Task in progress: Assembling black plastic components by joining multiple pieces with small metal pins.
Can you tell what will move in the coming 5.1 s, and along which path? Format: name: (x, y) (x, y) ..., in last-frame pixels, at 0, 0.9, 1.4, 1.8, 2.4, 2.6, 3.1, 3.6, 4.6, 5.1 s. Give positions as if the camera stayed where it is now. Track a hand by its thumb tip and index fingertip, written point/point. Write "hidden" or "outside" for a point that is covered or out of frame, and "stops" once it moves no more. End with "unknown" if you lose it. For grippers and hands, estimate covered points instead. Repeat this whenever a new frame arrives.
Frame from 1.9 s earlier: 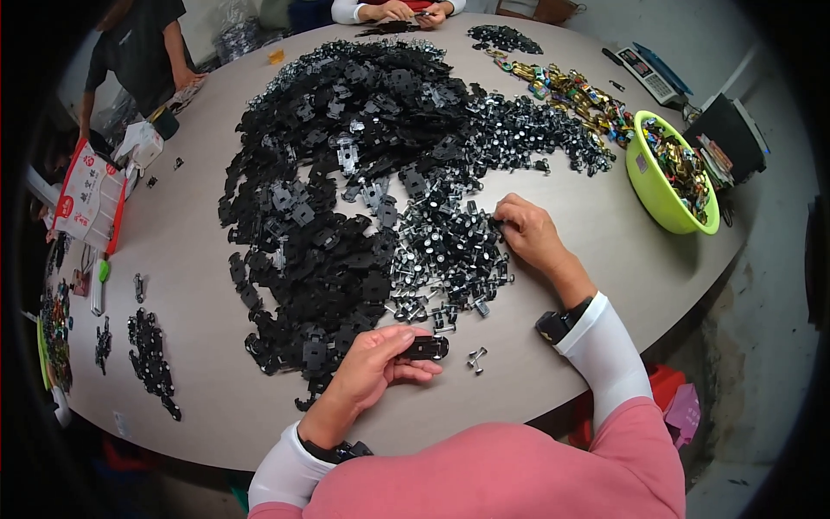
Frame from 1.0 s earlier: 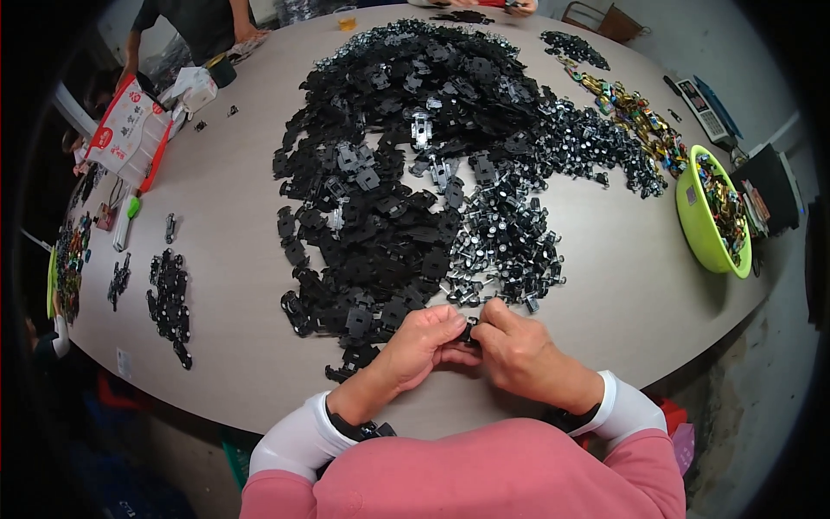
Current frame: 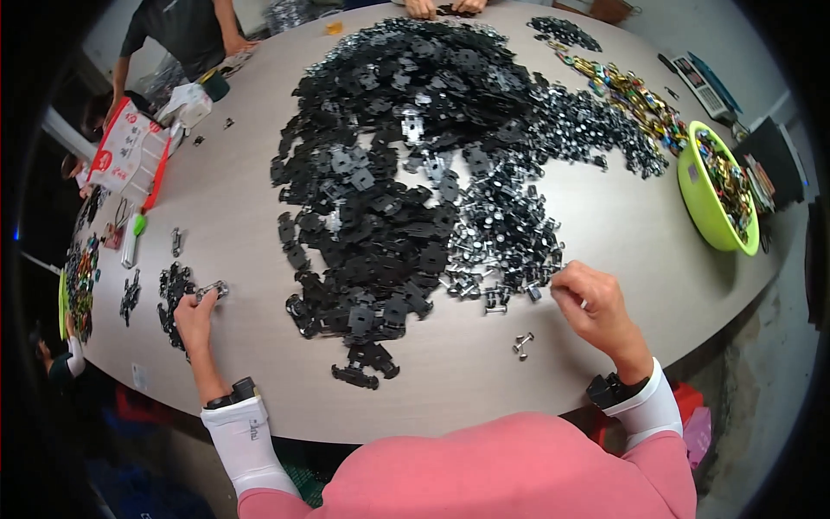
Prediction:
black plastic toy car chassis: hidden hidden hidden hidden (441, 303) (452, 324) (452, 330) (460, 325) (467, 342) (479, 331)
left hand: (209, 290)/(199, 295) (489, 314)/(496, 295) (469, 331)/(456, 314) (437, 278)/(421, 266) (445, 295)/(429, 290) (446, 312)/(436, 315) (453, 325)/(454, 312) (470, 330)/(476, 314) (467, 321)/(468, 331) (482, 330)/(489, 318)
right hand: (562, 290)/(560, 286) (517, 340)/(523, 321) (513, 344)/(512, 334) (508, 356)/(513, 346) (510, 353)/(511, 339) (504, 354)/(503, 335) (501, 344)/(505, 323) (493, 348)/(494, 324) (481, 353)/(480, 333) (531, 319)/(537, 320)

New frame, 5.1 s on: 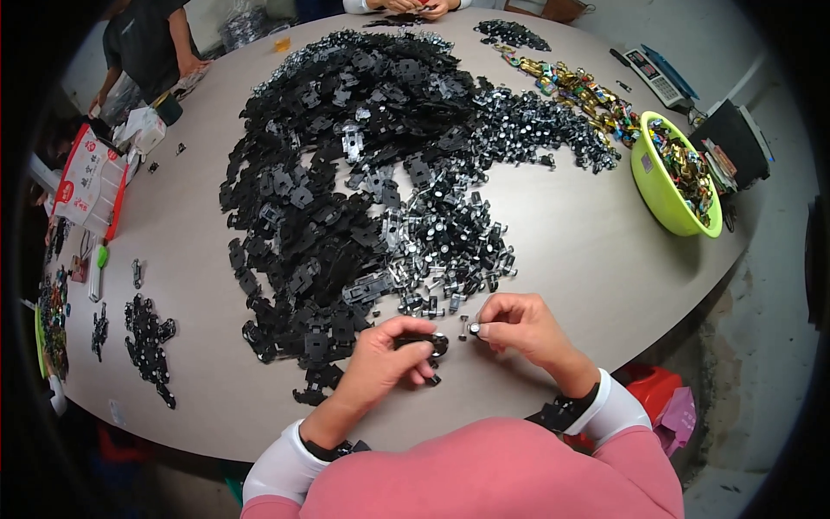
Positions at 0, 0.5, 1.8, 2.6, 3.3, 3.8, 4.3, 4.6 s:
black plastic toy car chassis: (421, 345) (442, 360) (416, 334) (205, 300) (183, 319) stops
black plastic toy car chassis: hidden hidden hidden hidden hidden hidden (364, 309) (404, 332)
metal axle pin with wheels: (476, 330) (445, 329) (420, 328) hidden hidden hidden hidden hidden
left hand: (428, 342)/(435, 329) (442, 342)/(446, 341) (406, 317)/(413, 333) (215, 297)/(200, 305) (432, 391)/(439, 370) (346, 327)/(346, 311) (368, 317)/(374, 292) (365, 315)/(378, 306)
right hand: (478, 326)/(485, 326) (464, 341)/(459, 337) (441, 339)/(430, 338) (482, 291)/(478, 283) (465, 340)/(467, 326) (429, 345)/(431, 343) (487, 331)/(488, 320) (477, 336)/(477, 322)

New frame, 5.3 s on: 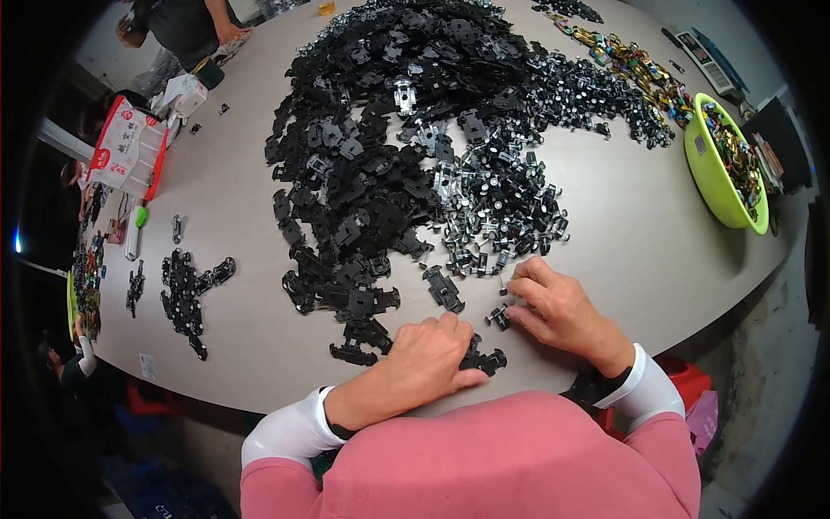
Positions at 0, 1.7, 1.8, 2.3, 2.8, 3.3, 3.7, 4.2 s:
black plastic toy car chassis: hidden (447, 305) (453, 311) (463, 317) (458, 324) (259, 248) (218, 243) (218, 243)
black plastic toy car chassis: (444, 289) (444, 289) (444, 289) (444, 289) (444, 289) (444, 289) (444, 289) (463, 310)
metal axle pin with wheels: hidden (493, 315) (498, 308) (474, 310) hidden hidden hidden hidden
left hand: (481, 371)/(453, 345) (449, 300)/(452, 293) (454, 300)/(459, 299) (452, 304)/(469, 313) (463, 298)/(469, 316) (259, 247)/(249, 257) (269, 266)/(265, 264) (460, 316)/(466, 293)
right hand: (513, 311)/(514, 292) (501, 326)/(504, 320) (507, 317)/(506, 311) (485, 326)/(475, 318) (480, 321)/(470, 316) (517, 294)/(510, 286) (509, 301)/(508, 297) (506, 305)/(506, 292)

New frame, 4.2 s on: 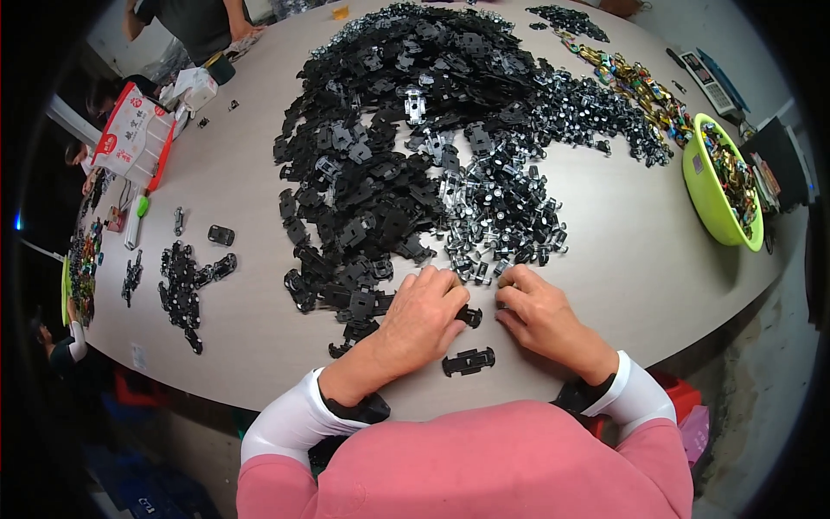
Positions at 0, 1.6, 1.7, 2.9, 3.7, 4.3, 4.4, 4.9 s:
black plastic toy car chassis: (468, 362) (438, 307) (447, 312) (470, 321) (489, 312) (202, 267) hidden hidden
metal axle pin with wheels: (501, 305) (451, 306) hidden hidden hidden hidden hidden hidden
left hand: (459, 320)/(466, 298) (438, 295)/(440, 289) (448, 301)/(454, 294) (459, 308)/(472, 315) (499, 324)/(479, 321) (204, 261)/(194, 265) (220, 253)/(208, 249) (433, 272)/(419, 270)
right hand: (504, 312)/(505, 299) (484, 346)/(488, 334) (512, 301)/(517, 294) (492, 326)/(484, 320) (498, 326)/(485, 315) (516, 299)/(512, 294) (510, 294)/(505, 288) (501, 282)/(497, 277)

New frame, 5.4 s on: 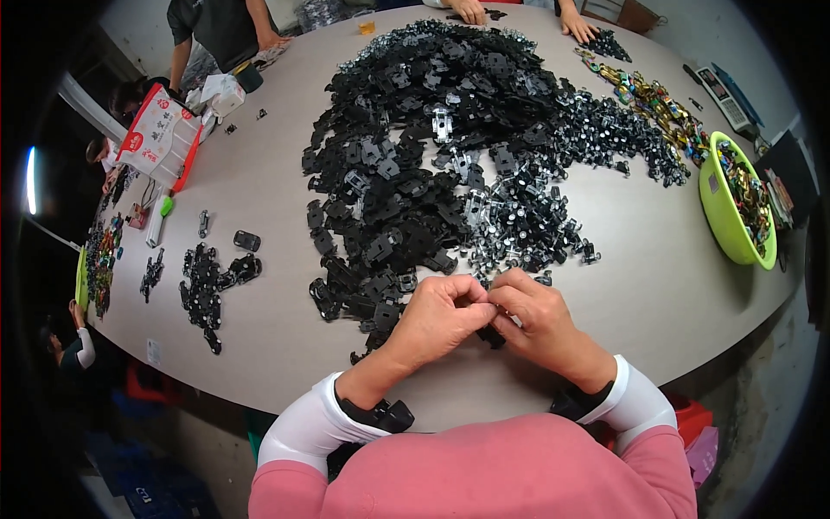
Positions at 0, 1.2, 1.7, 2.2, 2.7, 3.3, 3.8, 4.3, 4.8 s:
black plastic toy car chassis: (492, 335) (481, 285) (485, 317) (488, 334) (483, 336) (484, 329) (480, 331) (485, 326) (204, 274)
metal axle pin with wheels: hidden (539, 299) (503, 308) (500, 324) (497, 338) hidden hidden hidden hidden
metal axle pin with wheels: hidden hidden hidden (591, 256) (592, 250) (490, 322) (485, 327) hidden hidden
left hand: (488, 308)/(484, 312) (485, 295)/(484, 288) (496, 302)/(494, 306) (497, 309)/(508, 318) (486, 317)/(491, 321) (473, 311)/(491, 319) (474, 313)/(481, 329) (494, 336)/(483, 328) (219, 257)/(213, 273)
right hand: (491, 314)/(494, 303) (535, 316)/(539, 299) (511, 325)/(502, 300) (505, 346)/(504, 327) (594, 251)/(592, 247) (506, 330)/(499, 321) (507, 342)/(497, 333) (502, 343)/(493, 330) (563, 273)/(562, 272)

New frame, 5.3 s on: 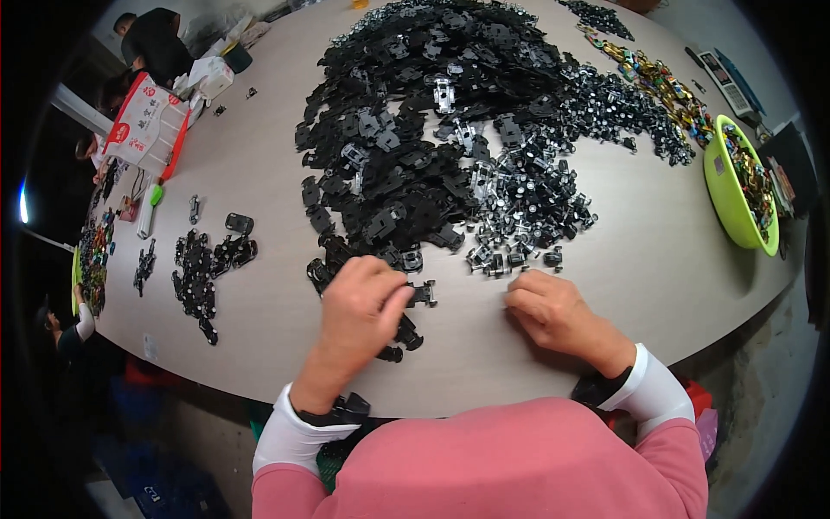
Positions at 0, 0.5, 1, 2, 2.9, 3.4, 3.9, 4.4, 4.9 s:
black plastic toy car chassis: (415, 295) (415, 295) (421, 317) (462, 315) (498, 332) (491, 330) (489, 317) stops
metal axle pin with wheels: (552, 259) (552, 259) (552, 259) (552, 259) (552, 259) (552, 259) (546, 258) (552, 283) (559, 310)
left hand: (403, 289)/(399, 278) (401, 270)/(397, 258) (425, 329)/(427, 297) (435, 302)/(433, 299) (493, 316)/(496, 321) (489, 309)/(495, 317) (488, 308)/(489, 311) (481, 298)/(491, 307) (474, 303)/(487, 306)
right hand: (518, 302)/(514, 302) (458, 313)/(456, 297) (482, 321)/(485, 319) (505, 327)/(513, 314) (510, 341)/(505, 319) (507, 346)/(507, 330) (545, 268)/(549, 258) (556, 288)/(562, 283) (569, 313)/(562, 310)

